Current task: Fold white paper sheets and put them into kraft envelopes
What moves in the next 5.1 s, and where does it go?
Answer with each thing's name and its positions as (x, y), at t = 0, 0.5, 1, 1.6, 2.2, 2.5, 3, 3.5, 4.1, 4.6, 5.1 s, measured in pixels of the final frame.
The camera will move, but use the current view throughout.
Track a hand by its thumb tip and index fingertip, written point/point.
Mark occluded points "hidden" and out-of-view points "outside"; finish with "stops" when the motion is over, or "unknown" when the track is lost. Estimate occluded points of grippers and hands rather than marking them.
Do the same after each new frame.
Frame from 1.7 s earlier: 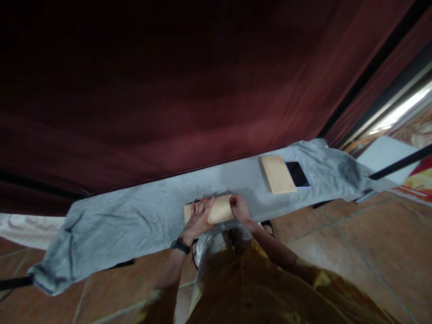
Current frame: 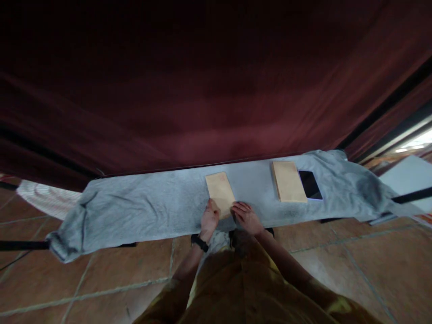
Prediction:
kraft envelope: (221, 193) (219, 193) (220, 195) (220, 193) (219, 192) (231, 181) (230, 192) (230, 191) (231, 189) (233, 188) (256, 185)
left hand: (217, 210)/(213, 199) (235, 192)/(234, 185) (231, 194)/(230, 187) (222, 213)/(226, 206) (220, 211)/(209, 196) (232, 202)/(225, 192) (225, 212)/(225, 199) (240, 188)/(238, 179) (228, 206)/(228, 197) (230, 195)/(227, 193) unknown
right hand: (238, 214)/(230, 210) (236, 215)/(229, 210) (236, 215)/(229, 210) (235, 208)/(231, 207) (228, 218)/(225, 207) (235, 203)/(229, 199) (239, 211)/(234, 214) (236, 221)/(234, 207) (237, 221)/(235, 208) (255, 207)/(254, 196) (324, 190)/(317, 190)

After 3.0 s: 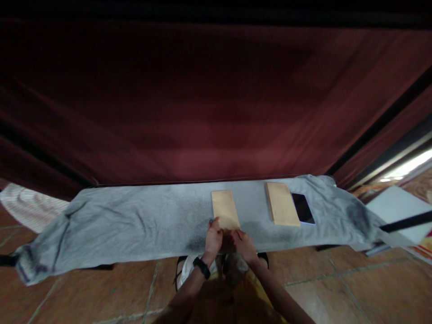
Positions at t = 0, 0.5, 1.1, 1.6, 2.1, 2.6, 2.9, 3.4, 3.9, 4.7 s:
kraft envelope: (225, 211) (225, 209) (226, 208) (229, 206) (251, 205) (272, 204) (284, 203) stops
smartphone in lavender case: (303, 209) (303, 209) (303, 209) (303, 209) (302, 204) (302, 204) (309, 206) (260, 236) (216, 252) (220, 248)
left hand: (219, 232)/(220, 218) (236, 208)/(234, 198) (223, 225)/(223, 216) (225, 214)/(222, 211) unknown
right hand: (233, 231)/(228, 235) (230, 243)/(229, 228) (230, 243)/(229, 228) (250, 228)/(249, 216) (317, 215)/(311, 214) (314, 207)/(308, 207) (326, 210)/(316, 207) (282, 243)/(273, 235) (229, 251)/(223, 241) (235, 251)/(230, 237)

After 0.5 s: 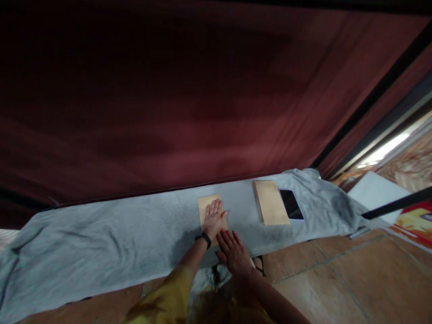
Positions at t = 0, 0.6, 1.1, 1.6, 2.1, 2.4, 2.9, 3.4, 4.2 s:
kraft envelope: (213, 216) (214, 215) (216, 214) (239, 209) (260, 205) (272, 202) stops
smartphone in lavender case: (291, 204) (291, 204) (291, 204) (290, 201) (289, 200) (297, 203) (249, 245) (202, 271) (206, 266)
left hand: (223, 213)/(222, 202) (211, 235)/(211, 224) (212, 222)/(208, 220) unknown
right hand: (219, 254)/(217, 237) (219, 254)/(217, 238) (239, 235)/(237, 222) (305, 210)/(299, 209) (302, 203)/(296, 203) (313, 205)/(304, 203) (272, 252)/(262, 242) (215, 270)/(208, 259) (221, 269)/(216, 252)

